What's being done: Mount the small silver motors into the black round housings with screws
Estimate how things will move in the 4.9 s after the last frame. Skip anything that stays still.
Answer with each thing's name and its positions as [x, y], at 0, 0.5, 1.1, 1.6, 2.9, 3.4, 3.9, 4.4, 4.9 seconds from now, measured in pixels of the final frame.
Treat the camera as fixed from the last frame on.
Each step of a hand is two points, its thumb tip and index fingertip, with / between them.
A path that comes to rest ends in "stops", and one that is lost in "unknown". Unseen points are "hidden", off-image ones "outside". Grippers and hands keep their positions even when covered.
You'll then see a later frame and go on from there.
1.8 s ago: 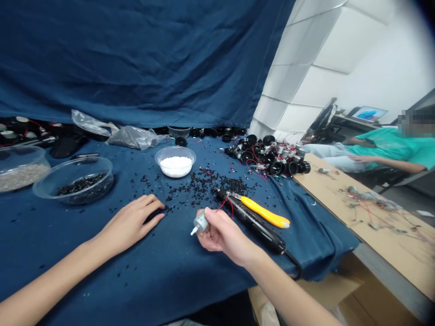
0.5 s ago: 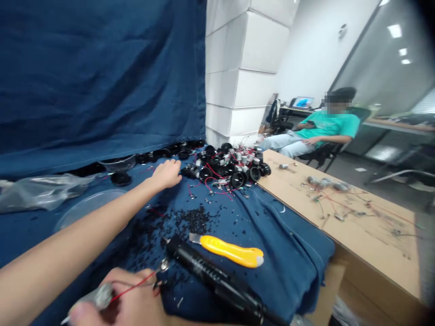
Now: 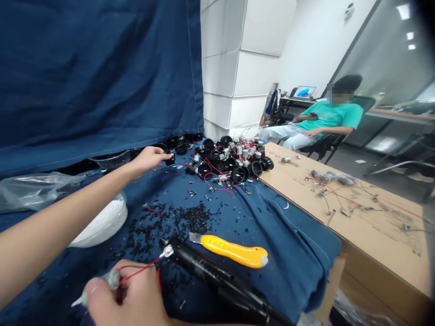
small silver motor with red wires: [105, 283] [106, 289] outside outside outside outside outside outside outside
black round housing: [169, 158] outside outside outside hidden outside outside outside outside
left hand: [172, 155]/[170, 160] [40, 313]/[61, 308] outside outside unknown
right hand: [98, 286]/[111, 299] [87, 296]/[103, 311] outside outside outside outside/[86, 316] outside outside outside

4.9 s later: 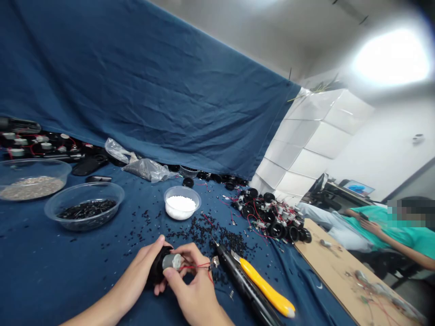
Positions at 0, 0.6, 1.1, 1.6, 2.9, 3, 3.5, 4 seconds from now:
small silver motor with red wires: [172, 263] [178, 250] hidden hidden hidden hidden hidden hidden
black round housing: [160, 264] [165, 256] [161, 271] [156, 285] [157, 293] [156, 298] [154, 308] [152, 298]
left hand: [172, 235]/[176, 256] [175, 240]/[179, 241] [182, 285]/[176, 253] [177, 307]/[173, 266] [172, 296]/[170, 278] [170, 302]/[170, 280] [171, 316]/[172, 290] [171, 307]/[179, 273]
right hand: [166, 270]/[172, 257] [171, 255]/[176, 251] [174, 274]/[174, 258] [157, 297]/[164, 293] [158, 301]/[156, 302] [159, 305]/[155, 307] [151, 315]/[142, 305] [154, 309]/[153, 300]

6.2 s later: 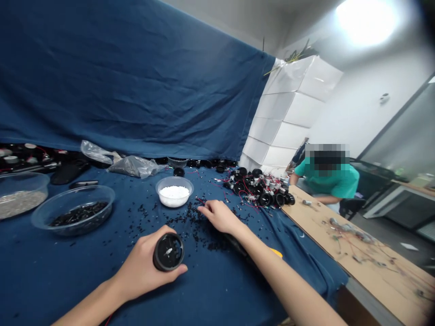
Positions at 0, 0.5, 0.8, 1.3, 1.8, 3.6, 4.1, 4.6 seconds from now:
black round housing: [169, 252] [169, 252] [169, 251] [168, 251] [171, 252] [171, 252] [174, 256] [175, 261]
black electric screwdriver: [237, 244] [237, 244] [237, 244] [237, 244] [237, 244] [246, 252] [243, 269] [238, 296]
left hand: [182, 262]/[177, 246] [184, 261]/[179, 245] [185, 260]/[177, 240] [183, 260]/[176, 238] [184, 262]/[180, 245] [185, 266]/[183, 241] [181, 264]/[186, 246] [179, 264]/[185, 252]
right hand: [199, 208]/[205, 215] [201, 213]/[204, 211] [201, 213]/[204, 212] [200, 213]/[204, 212] [201, 214]/[204, 214] [250, 265]/[247, 251] unknown

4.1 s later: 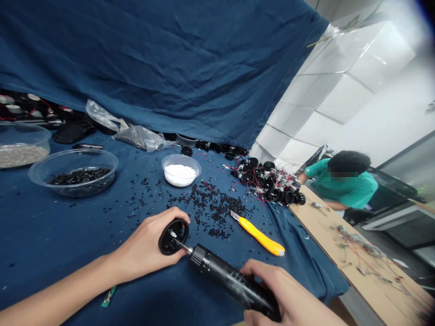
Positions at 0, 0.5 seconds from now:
black electric screwdriver: [247, 262] [240, 293]

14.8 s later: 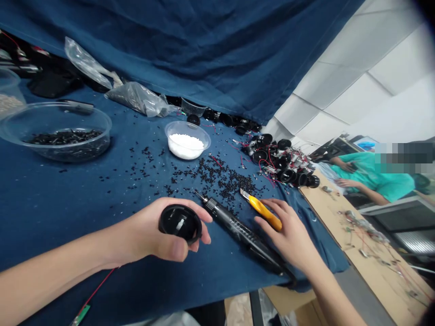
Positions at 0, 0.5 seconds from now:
black round housing: [180, 225] [182, 235]
yellow utility knife: [263, 211] [237, 255]
left hand: [197, 263]/[210, 225] [205, 280]/[208, 226]
right hand: [256, 220]/[257, 207] [245, 272]/[246, 240]

